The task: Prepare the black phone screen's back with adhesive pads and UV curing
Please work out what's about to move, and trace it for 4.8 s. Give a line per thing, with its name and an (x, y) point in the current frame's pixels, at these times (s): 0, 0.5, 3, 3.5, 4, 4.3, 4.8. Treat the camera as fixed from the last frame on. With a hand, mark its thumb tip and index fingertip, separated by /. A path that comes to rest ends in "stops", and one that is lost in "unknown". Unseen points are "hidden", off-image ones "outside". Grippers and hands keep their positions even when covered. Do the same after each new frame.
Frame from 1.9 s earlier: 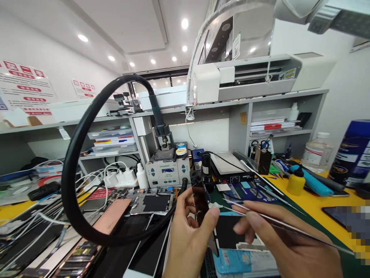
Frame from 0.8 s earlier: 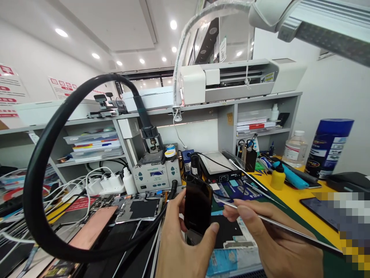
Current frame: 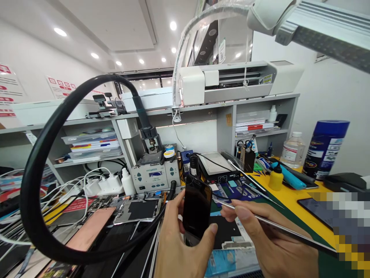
black phone screen: (197, 210) (196, 209) (178, 227) (175, 225) (173, 210) (165, 216) (173, 226)
long metal tweezers: (274, 225) (275, 225) hidden (263, 233) (278, 233) (269, 232) (270, 248)
left hand: (207, 220)/(186, 192) (207, 219)/(186, 191) (200, 234)/(179, 202) (194, 231)/(166, 200) (160, 198)/(181, 190) (155, 198)/(188, 191) (167, 198)/(204, 208)

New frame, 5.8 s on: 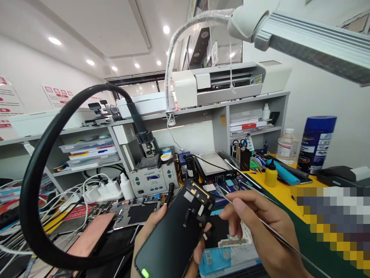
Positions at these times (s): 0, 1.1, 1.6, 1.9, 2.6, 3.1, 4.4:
long metal tweezers: (269, 229) (267, 227) (256, 205) (257, 205) (265, 207) (268, 210) (265, 222)
left hand: (168, 200)/(200, 224) (172, 206)/(200, 210) (170, 202)/(211, 234) (171, 203)/(211, 234) (171, 205)/(212, 233) (174, 211)/(213, 229) unknown
right hand: (235, 200)/(226, 199) (232, 197)/(229, 193) (232, 185)/(228, 181) (233, 185)/(229, 183) (237, 184)/(233, 184) (237, 185)/(231, 184) (234, 198)/(232, 200)

